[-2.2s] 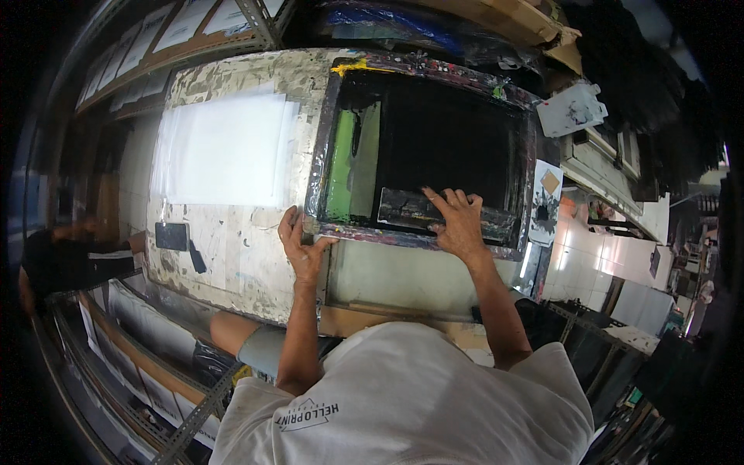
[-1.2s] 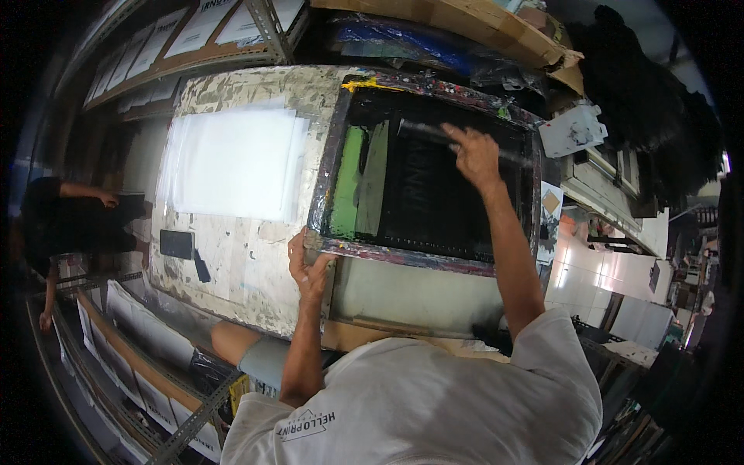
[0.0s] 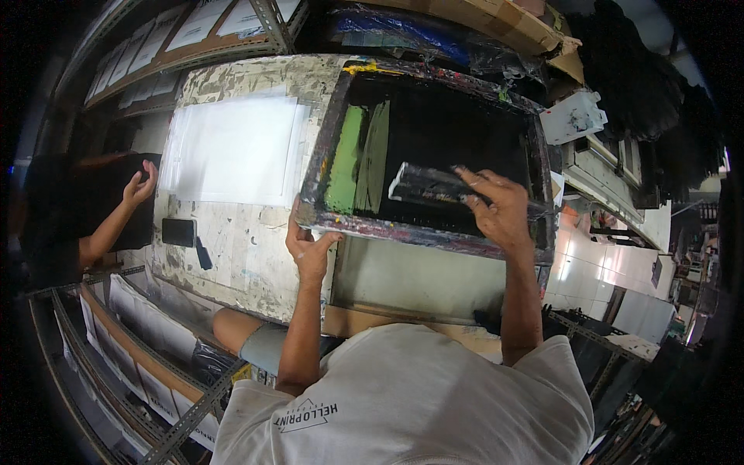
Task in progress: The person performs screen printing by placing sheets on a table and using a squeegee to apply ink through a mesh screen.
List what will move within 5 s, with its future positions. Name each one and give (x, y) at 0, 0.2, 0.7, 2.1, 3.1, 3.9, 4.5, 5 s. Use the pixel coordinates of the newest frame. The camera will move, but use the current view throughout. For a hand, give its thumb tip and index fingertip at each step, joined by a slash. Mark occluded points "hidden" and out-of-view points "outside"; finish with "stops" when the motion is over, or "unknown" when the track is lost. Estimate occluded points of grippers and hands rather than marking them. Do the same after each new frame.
paint-stained screen printing frame: (430, 151) (429, 154) (429, 158) (473, 71) (432, 48) (428, 51) (452, 48) (499, 55)
black squeegee: (467, 192) (454, 219) (458, 127) (531, 56) (517, 36) (525, 40) (518, 36) (540, 36)
white translucent sheet: hidden hidden hidden (451, 165) (328, 163) (135, 300) (135, 300) hidden
white translucent sheet: hidden hidden hidden (239, 149) (239, 149) (228, 149) (371, 157) (453, 156)
left hand: (343, 231)/(303, 197) (346, 238)/(308, 208) (347, 243)/(312, 216) (379, 188)/(362, 176) (246, 204)/(230, 196) (276, 176)/(273, 172) (395, 192)/(394, 165) (459, 200)/(471, 177)
right hand: (462, 201)/(455, 170) (444, 223)/(436, 192) (447, 137)/(443, 101) (497, 77)/(511, 36) (510, 53)/(525, 18) (512, 56)/(533, 21) (514, 51)/(526, 17) (503, 38)/(521, 13)

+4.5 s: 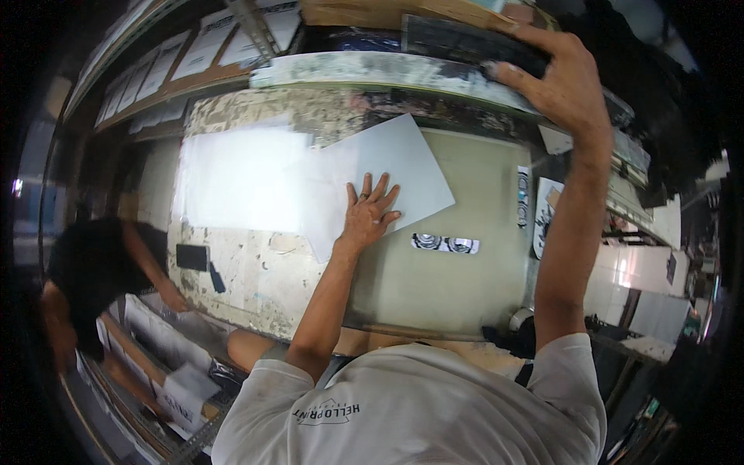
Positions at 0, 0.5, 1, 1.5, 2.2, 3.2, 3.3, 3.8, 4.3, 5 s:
paint-stained screen printing frame: (442, 72) (486, 76) (474, 80) (441, 166) (431, 178) (430, 177) (431, 176) (433, 177) (437, 171) (464, 76)
black squeegee: (506, 52) (527, 50) (519, 53) (479, 215) (456, 147) (460, 160) (462, 150) (462, 121) (472, 234) (520, 56)
white translucent sheet: (372, 184) (453, 177) (453, 185) hidden hidden hidden hidden hidden hidden (453, 185)
left hand: (402, 214)/(399, 188) (465, 219)/(476, 195) (463, 229)/(474, 204) (337, 238)/(303, 207) (360, 262)/(320, 230) (359, 265)/(322, 233) (360, 265)/(322, 233) (358, 265)/(323, 236) (336, 238)/(298, 212) (384, 217)/(378, 216)
right hand: (503, 69)/(512, 31) (488, 58)/(506, 28) (482, 67)/(504, 30) (473, 220)/(468, 188) (449, 159)/(439, 145) (452, 174)/(445, 138) (453, 166)/(446, 129) (458, 127)/(447, 109) (458, 248)/(454, 213) (494, 83)/(515, 43)

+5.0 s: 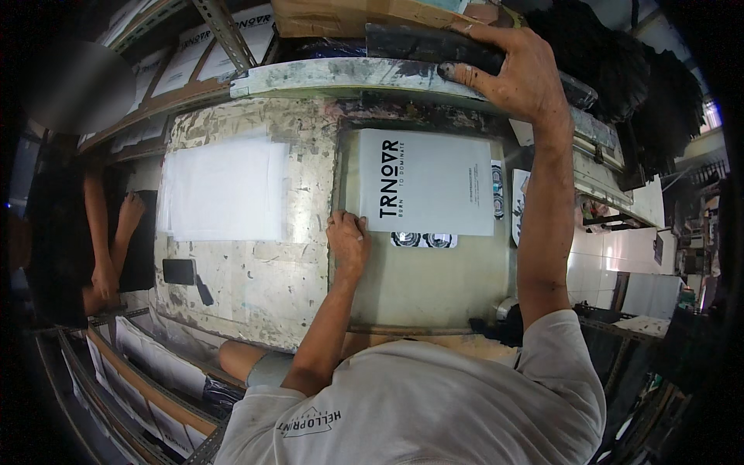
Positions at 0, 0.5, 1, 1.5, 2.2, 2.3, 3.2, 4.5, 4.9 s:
paint-stained screen printing frame: (424, 76) (409, 68) (405, 69) (398, 64) (395, 62) (401, 61) (433, 73) (404, 177) (403, 176)
black squeegee: (477, 51) (476, 47) (472, 52) (469, 43) (465, 41) (468, 37) (478, 47) (430, 132) (428, 117)
white translucent sheet: (425, 183) (370, 184) (222, 232) (222, 232) (222, 232) hidden hidden hidden hidden
white translucent sheet: (223, 189) (223, 189) (223, 189) (216, 191) (333, 193) (358, 178) (426, 181) hidden hidden
left hand: (361, 220)/(355, 220) (296, 221)/(293, 223) (240, 240)/(226, 239) (264, 220)/(257, 213) (382, 223)/(382, 202) (401, 214)/(405, 194) (459, 233)/(467, 210) (334, 270)/(302, 247) (332, 270)/(304, 249)
right hand: (453, 78)/(472, 39) (454, 70)/(470, 31) (457, 72)/(471, 31) (463, 66)/(478, 27) (461, 65)/(475, 28) (455, 63)/(469, 23) (447, 66)/(462, 30) (422, 144)/(415, 114) (420, 124)/(411, 105)

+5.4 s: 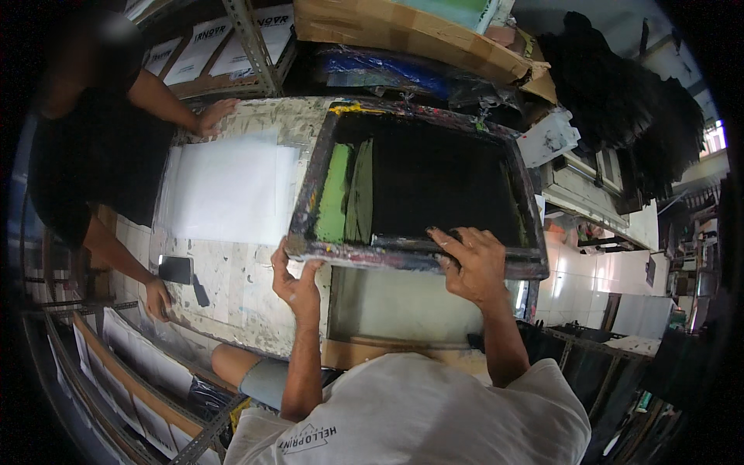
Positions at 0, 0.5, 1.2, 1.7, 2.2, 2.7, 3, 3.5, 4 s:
paint-stained screen printing frame: (418, 180) (443, 109) (419, 76) (418, 78) (417, 76) (433, 81) (459, 86) (462, 90) (456, 89)
black squeegee: (448, 244) (492, 87) (488, 62) (491, 67) (490, 63) (493, 58) (503, 66) stops
white translucent sheet: hidden (443, 198) (343, 191) (151, 328) (151, 328) (151, 328) (151, 328) hidden hidden
white translucent sheet: hidden (225, 196) (225, 196) (225, 196) (220, 188) (377, 191) (429, 193) (435, 198) (436, 198)
left hand: (318, 258)/(286, 236) (362, 225)/(347, 223) (268, 228)/(272, 233) (257, 210)/(242, 202) (273, 194)/(271, 191) (403, 228)/(410, 210) (450, 232)/(461, 218) (455, 245)/(466, 230) (460, 245)/(470, 227)
right hand: (439, 257)/(432, 225) (471, 114)/(487, 70) (484, 79)/(497, 48) (488, 84)/(503, 49) (490, 78)/(506, 48) (487, 76)/(495, 43) (477, 72)/(491, 47) stops

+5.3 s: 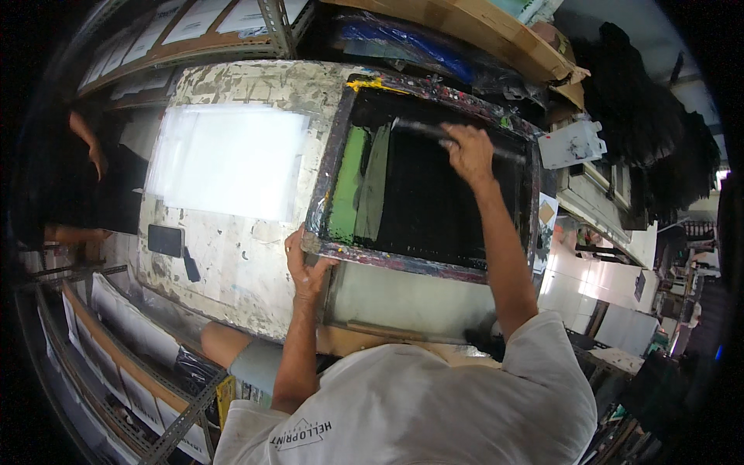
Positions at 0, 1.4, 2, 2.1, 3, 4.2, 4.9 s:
paint-stained screen printing frame: (428, 174) (425, 174) (443, 173) (450, 169) (473, 83) (455, 75) (476, 77)
black squeegee: (459, 138) (458, 115) (469, 241) (481, 235) (535, 73) (537, 72) (541, 70)
white translucent sheet: hidden hidden hidden hidden (454, 185) (82, 276) (82, 276)
white translucent sheet: hidden hidden hidden hidden (228, 163) (232, 159) (384, 175)
left hand: (341, 259)/(305, 226) (337, 260)/(306, 232) (325, 244)/(292, 217) (319, 228)/(278, 200) (338, 190)/(335, 197) (272, 192)/(268, 187) (406, 206)/(406, 177)
right hand: (448, 143)/(443, 128) (454, 115)/(448, 88) (455, 248)/(454, 216) (461, 253)/(472, 212) (534, 94)/(553, 62) (539, 97)/(558, 63) (541, 94)/(554, 60)

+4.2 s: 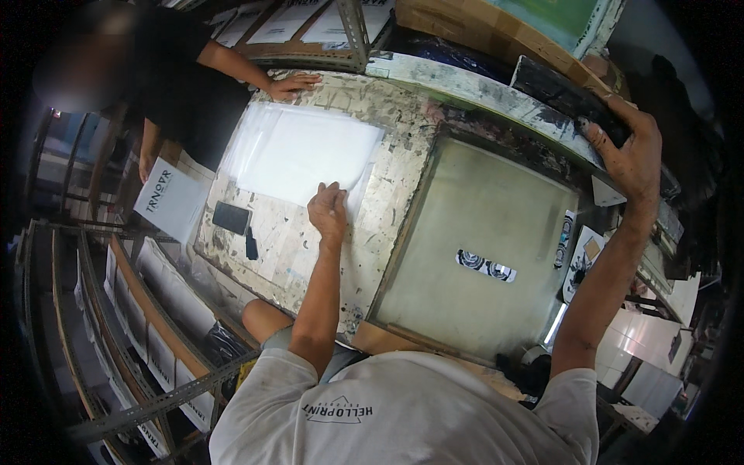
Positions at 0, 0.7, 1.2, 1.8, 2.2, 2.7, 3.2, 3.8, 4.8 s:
paint-stained screen printing frame: (511, 105) (529, 108) (558, 121) (546, 137) (499, 197) (485, 199) (484, 200) (495, 199) (566, 120)
black squeegee: (581, 105) (584, 102) (598, 111) (592, 124) (529, 243) (500, 234) (520, 144) (512, 254) (604, 109)
white translucent sheet: (308, 157) (446, 194) (497, 210) (502, 211) hidden hidden hidden hidden (507, 212)
left hand: (341, 194)/(338, 189) (463, 225)/(466, 198) (510, 246)/(520, 222) (502, 235)/(507, 204) (388, 240)/(358, 198) (391, 265)/(367, 231) (391, 268)/(367, 235) (382, 250)/(359, 219) (441, 222)/(436, 224)
right hand: (582, 128)/(601, 96) (584, 125)/(597, 93) (576, 113)/(592, 94) (571, 135)/(586, 104) (517, 245)/(520, 218) (492, 243)/(493, 207) (512, 148)/(510, 122) (500, 259)/(495, 232) (574, 104)/(583, 78)

